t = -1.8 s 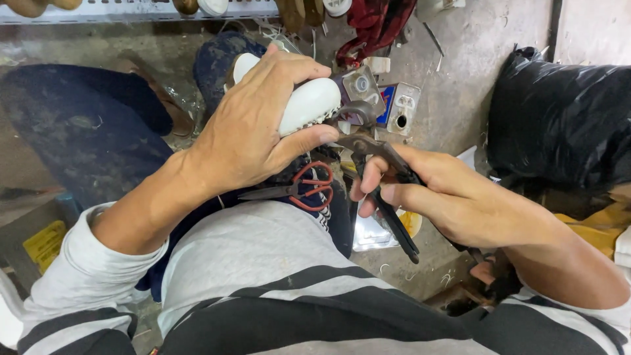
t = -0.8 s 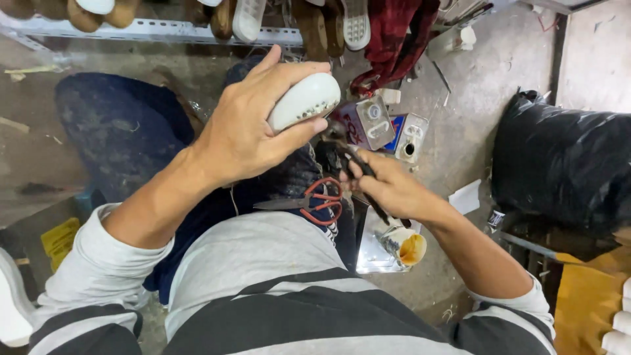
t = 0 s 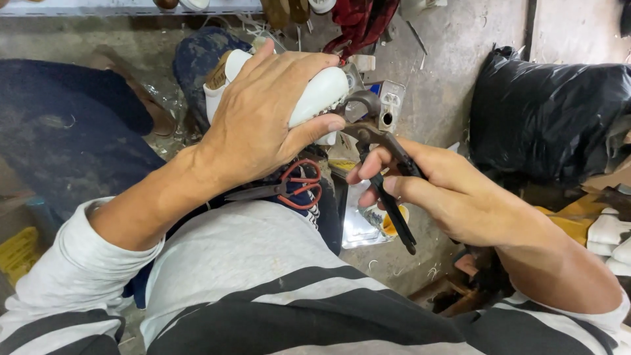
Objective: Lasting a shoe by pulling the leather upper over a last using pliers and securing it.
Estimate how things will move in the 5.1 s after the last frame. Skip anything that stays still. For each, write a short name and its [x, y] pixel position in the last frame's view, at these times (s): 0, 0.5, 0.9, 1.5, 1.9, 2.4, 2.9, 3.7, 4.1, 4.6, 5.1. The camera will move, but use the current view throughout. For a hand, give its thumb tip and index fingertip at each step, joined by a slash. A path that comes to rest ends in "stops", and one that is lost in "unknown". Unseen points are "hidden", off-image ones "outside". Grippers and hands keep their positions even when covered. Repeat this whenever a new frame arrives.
white shoe on a last: [286, 95] [274, 101] [271, 86] [166, 125] [184, 148] [184, 112] [187, 119] [182, 125] [186, 115] [183, 118] [181, 94]
metal lasting pliers: [386, 160] [397, 169] [350, 126] [313, 144] [341, 121] [318, 144] [305, 145] [291, 133] [318, 126] outside hidden
left hand: [343, 123]/[332, 61] [351, 129]/[339, 72] [314, 113]/[304, 43] [165, 113]/[197, 21] [174, 109]/[219, 53] [234, 119]/[226, 75] [246, 119]/[231, 84] [245, 116]/[226, 83] [234, 111]/[225, 79] [237, 115]/[229, 79] [210, 101]/[207, 72]
right hand: [389, 177]/[371, 179] [393, 177]/[372, 187] [364, 150]/[354, 142] [328, 161]/[317, 159] [332, 136]/[325, 126] [312, 158]/[303, 156] [300, 159]/[290, 159] [296, 147]/[290, 152] [323, 143]/[317, 141] [324, 11]/outside [275, 27]/[275, 40]

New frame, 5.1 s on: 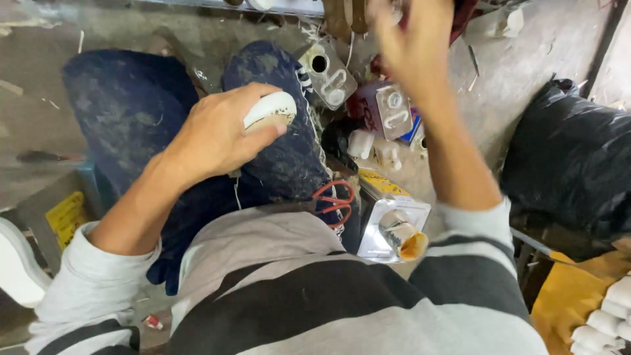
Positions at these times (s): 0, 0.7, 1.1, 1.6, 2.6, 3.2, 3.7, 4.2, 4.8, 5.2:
white shoe on a last: [251, 118] [248, 157] [249, 152] [248, 151] [244, 155] [248, 157] stops
red-handled scissors: hidden [363, 173] [347, 146] [362, 137] [342, 123] [336, 149] [364, 147] [366, 139] [396, 116] [397, 107]
left hand: [279, 130]/[278, 98] [287, 153]/[292, 137] [288, 147]/[289, 136] [289, 146]/[288, 137] [289, 151]/[286, 144] [291, 150]/[288, 145] [293, 151]/[297, 135] [294, 150]/[297, 136] [296, 156]/[297, 144] [295, 158]/[294, 150]
right hand: [355, 66]/[352, 79] [373, 160]/[357, 152] [326, 144]/[341, 142] [323, 137]/[346, 134] [318, 136]/[333, 130] [341, 131]/[344, 138] [325, 140]/[349, 143] [322, 139]/[349, 138] [321, 140]/[357, 127] [324, 137]/[352, 118]

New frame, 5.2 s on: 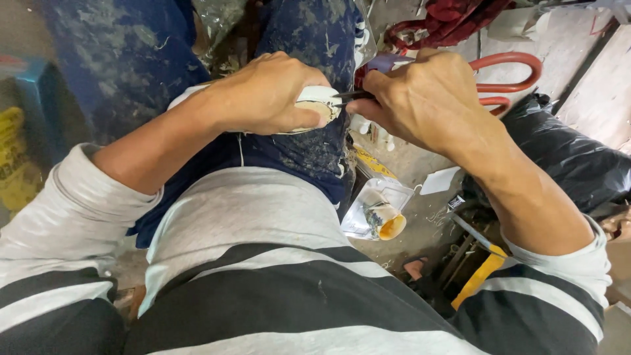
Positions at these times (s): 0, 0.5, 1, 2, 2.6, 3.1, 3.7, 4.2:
red-handled scissors: [444, 89] [370, 93] [377, 114] [443, 129] [361, 113] [435, 124] [365, 103] [369, 126]
left hand: [318, 122]/[315, 112] [314, 117]/[312, 106] [320, 117]/[324, 102] [326, 119]/[321, 107] [321, 113]/[323, 99] [327, 118]/[325, 102] [319, 107]/[312, 100] [323, 113]/[325, 96]
right hand: [351, 105]/[387, 90] [341, 101]/[350, 94] [373, 90]/[374, 108] [348, 110]/[388, 111] [346, 99]/[352, 108] [349, 106]/[386, 107] [346, 93]/[350, 105] [382, 86]/[376, 110]

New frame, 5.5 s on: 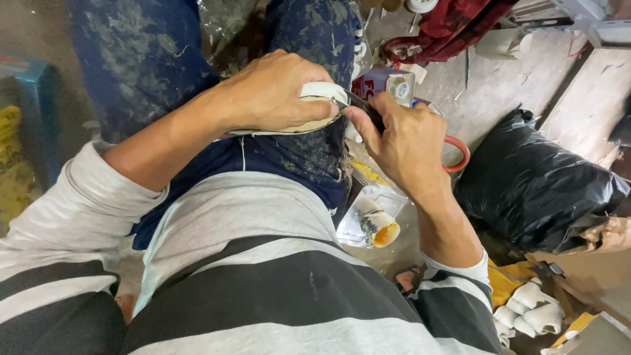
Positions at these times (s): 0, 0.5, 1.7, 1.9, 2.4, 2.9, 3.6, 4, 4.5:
red-handled scissors: [404, 128] [436, 132] [427, 125] [441, 114] [378, 107] [392, 128] [361, 132] [363, 135] [375, 137]
left hand: [331, 111]/[326, 103] [330, 123]/[328, 108] [329, 125]/[329, 111] [331, 131]/[332, 118] [313, 117]/[326, 95] [320, 124]/[333, 101] [315, 122]/[334, 100] [343, 100]/[340, 96] [305, 48]/outside
right hand: [348, 113]/[379, 118] [349, 118]/[387, 120] [351, 111]/[383, 111] [350, 116]/[384, 111] [345, 102]/[351, 98] [349, 106]/[366, 114] [355, 111]/[358, 126] [371, 105]/[368, 124] [369, 109]/[373, 129]

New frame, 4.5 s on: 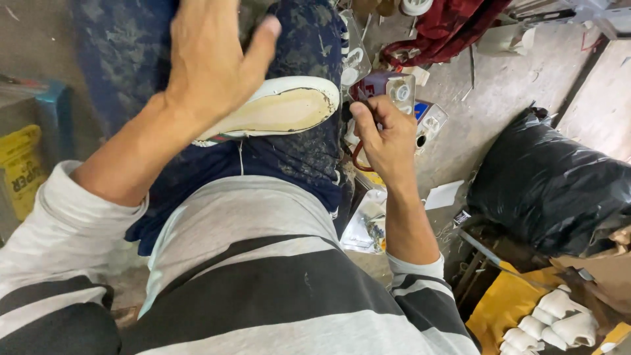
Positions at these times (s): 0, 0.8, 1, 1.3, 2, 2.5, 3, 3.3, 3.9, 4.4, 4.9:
white shoe on a last: [266, 109] [265, 108] [259, 105] [259, 106] [257, 108] [262, 103] [257, 110] [257, 111] [258, 115] [256, 124] [254, 119]
red-handled scissors: [365, 133] [373, 133] [372, 134] [373, 134] [369, 134] [377, 127] [390, 122] [399, 121] [409, 122] [430, 114] [370, 109]
left hand: [283, 47]/outside [313, 81]/[320, 69] [324, 97]/[332, 92] [322, 101]/[314, 98] [312, 83]/[314, 89] [305, 127]/[305, 69] [307, 134]/[306, 84] [308, 135]/[305, 86] [309, 136]/[306, 89] [309, 141]/[305, 97] [309, 138]/[300, 93]
right hand: [356, 105]/[363, 125] [377, 98]/[377, 121] [377, 98]/[378, 122] [380, 99]/[378, 121] [377, 100]/[373, 120] [359, 104]/[375, 123] [340, 112]/[367, 116] [343, 111]/[374, 115] [343, 113]/[379, 112] [339, 118]/[381, 114] [335, 109]/[346, 110]

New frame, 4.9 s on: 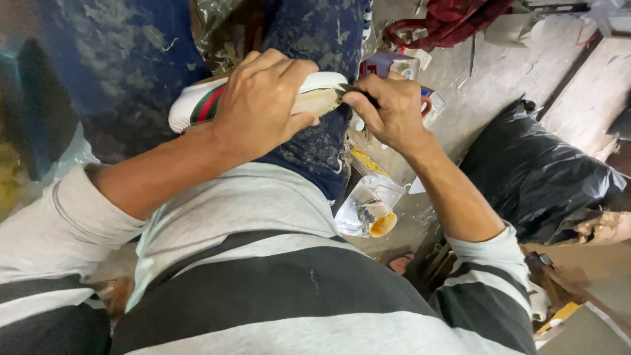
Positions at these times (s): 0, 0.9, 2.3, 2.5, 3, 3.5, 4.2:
white shoe on a last: [258, 101] [264, 85] [284, 100] [297, 88] [282, 82] [280, 132] [254, 64]
red-handled scissors: [385, 99] [378, 83] [376, 145] [382, 145] [405, 108] [394, 129] [348, 146]
left hand: [316, 125]/[312, 76] [318, 114]/[311, 59] [300, 125]/[314, 69] [312, 117]/[309, 55] [297, 110]/[296, 51] [218, 82]/[271, 51] [218, 44]/[276, 43]
right hand: [348, 96]/[357, 98] [345, 80]/[351, 87] [382, 114]/[377, 136] [389, 114]/[386, 135] [414, 59]/[404, 87] [424, 86]/[402, 108] [310, 124]/[321, 136]

